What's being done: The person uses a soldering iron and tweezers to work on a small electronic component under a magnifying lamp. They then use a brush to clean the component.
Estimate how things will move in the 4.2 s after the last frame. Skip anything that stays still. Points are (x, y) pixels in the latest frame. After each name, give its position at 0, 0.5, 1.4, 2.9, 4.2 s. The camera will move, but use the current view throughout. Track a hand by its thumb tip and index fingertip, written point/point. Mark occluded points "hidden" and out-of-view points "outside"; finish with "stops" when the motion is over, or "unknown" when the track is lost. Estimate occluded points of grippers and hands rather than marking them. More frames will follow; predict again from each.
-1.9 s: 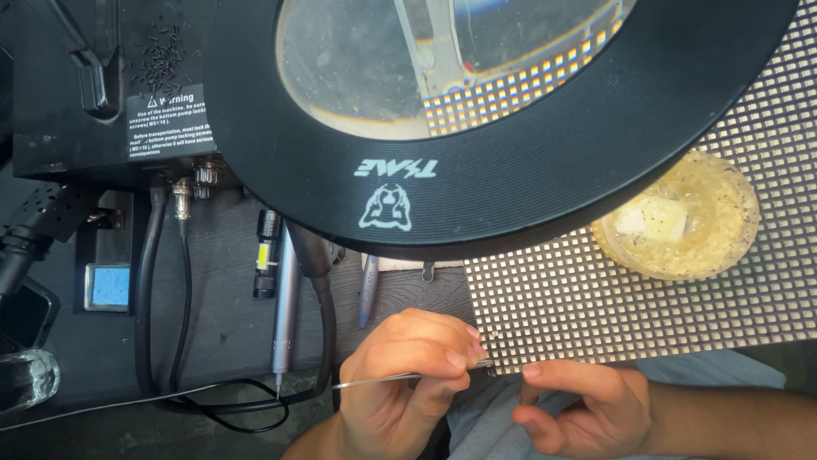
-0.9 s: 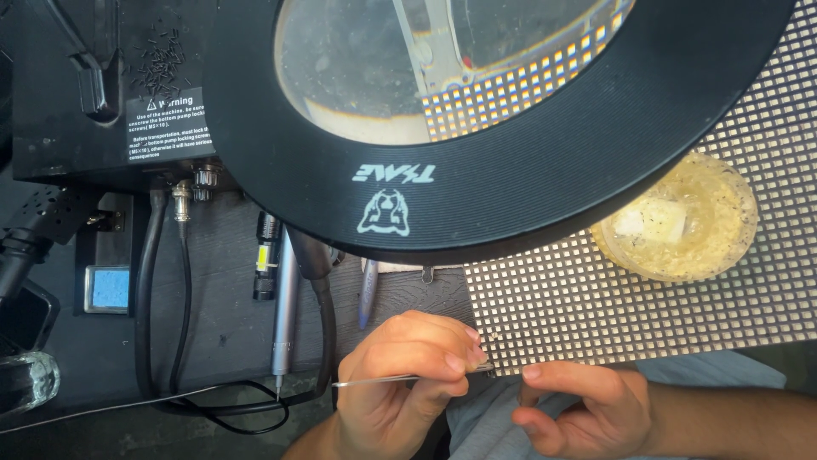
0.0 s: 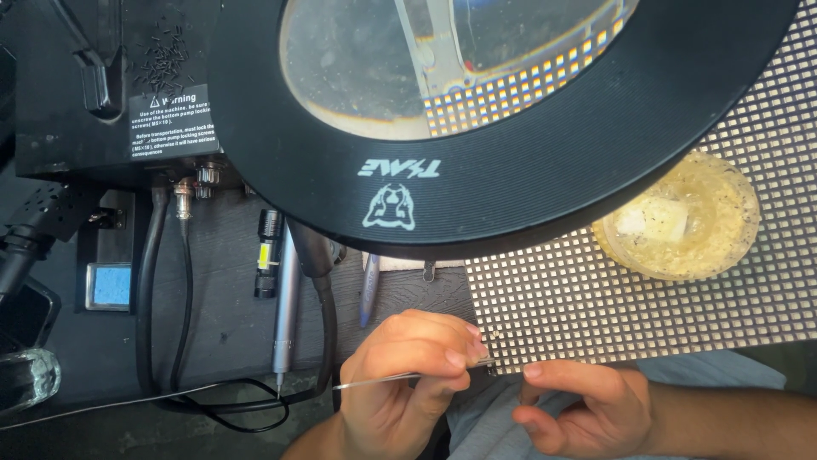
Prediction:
silver metal tweezers: (411, 374) (413, 377) (416, 377) (314, 356) (359, 325)
left hand: (451, 377)/(457, 368) (451, 380)/(457, 370) (451, 379)/(460, 365) (357, 371)/(363, 319) (265, 382)/(261, 397)
right hand: (520, 416)/(538, 373) (520, 416)/(538, 374) (523, 415)/(541, 371) (521, 438)/(531, 394) outside/(503, 433)

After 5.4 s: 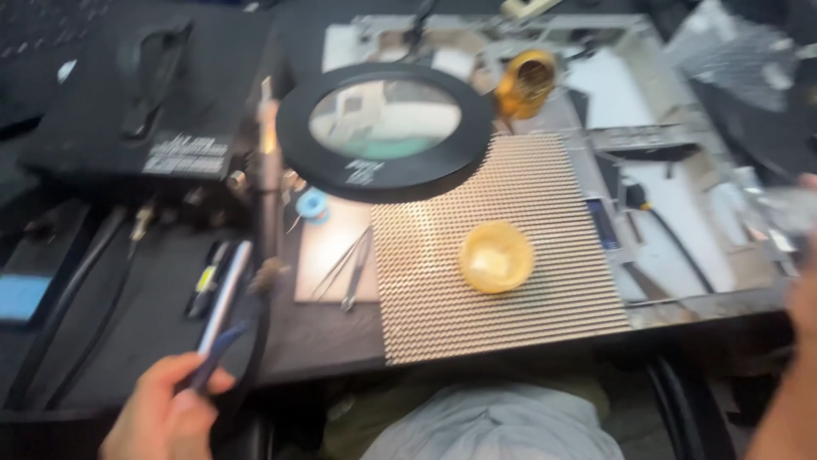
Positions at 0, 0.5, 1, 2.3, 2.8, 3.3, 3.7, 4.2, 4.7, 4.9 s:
blue toothbrush: (212, 359) (277, 368) (285, 390) (304, 379) (309, 379) (304, 374) (328, 386) (324, 369) (330, 383) (320, 373)
small clear spray bottle: hidden hidden hidden (450, 439) (451, 433) (455, 431) (453, 429) (464, 426) stops
left hand: (199, 400)/(221, 365) (255, 383)/(259, 345) (258, 388)/(267, 377) (279, 344)/(263, 387) (280, 342)/(265, 393) (282, 342)/(268, 390) (293, 344)/(276, 393) (305, 335)/(286, 389) (300, 330)/(281, 388) (297, 329)/(280, 382)

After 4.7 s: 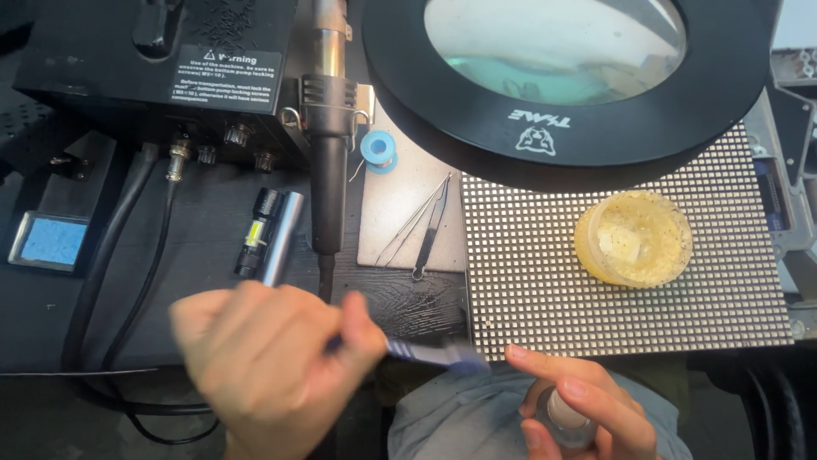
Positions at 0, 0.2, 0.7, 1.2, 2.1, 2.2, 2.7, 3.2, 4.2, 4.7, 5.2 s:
blue toothbrush: (388, 348) (374, 333) (390, 353) (389, 351) (374, 336) (376, 338) (375, 326) (354, 314) (376, 335) (399, 350) (399, 351)
small clear spray bottle: (566, 415) (564, 415) (563, 414) (553, 444) (514, 449) (515, 450) hidden hidden hidden (524, 456) (520, 457)
left hand: (349, 279)/(325, 351) (345, 276)/(324, 342) (350, 284)/(335, 339) (351, 289)/(331, 340) (344, 279)/(322, 343) (346, 282)/(325, 343) (349, 281)/(328, 337) (331, 276)/(318, 333) (343, 278)/(327, 344) (360, 292)/(339, 355) (354, 294)/(335, 352)
right hand: (534, 414)/(566, 391) (532, 412)/(566, 391) (534, 414)/(568, 392) (556, 434)/(504, 420) (481, 429)/(491, 399) (480, 432)/(492, 402) (545, 448)/(537, 441) (536, 455)/(534, 438) (534, 455)/(537, 431) outside/(537, 431) outside/(528, 422)

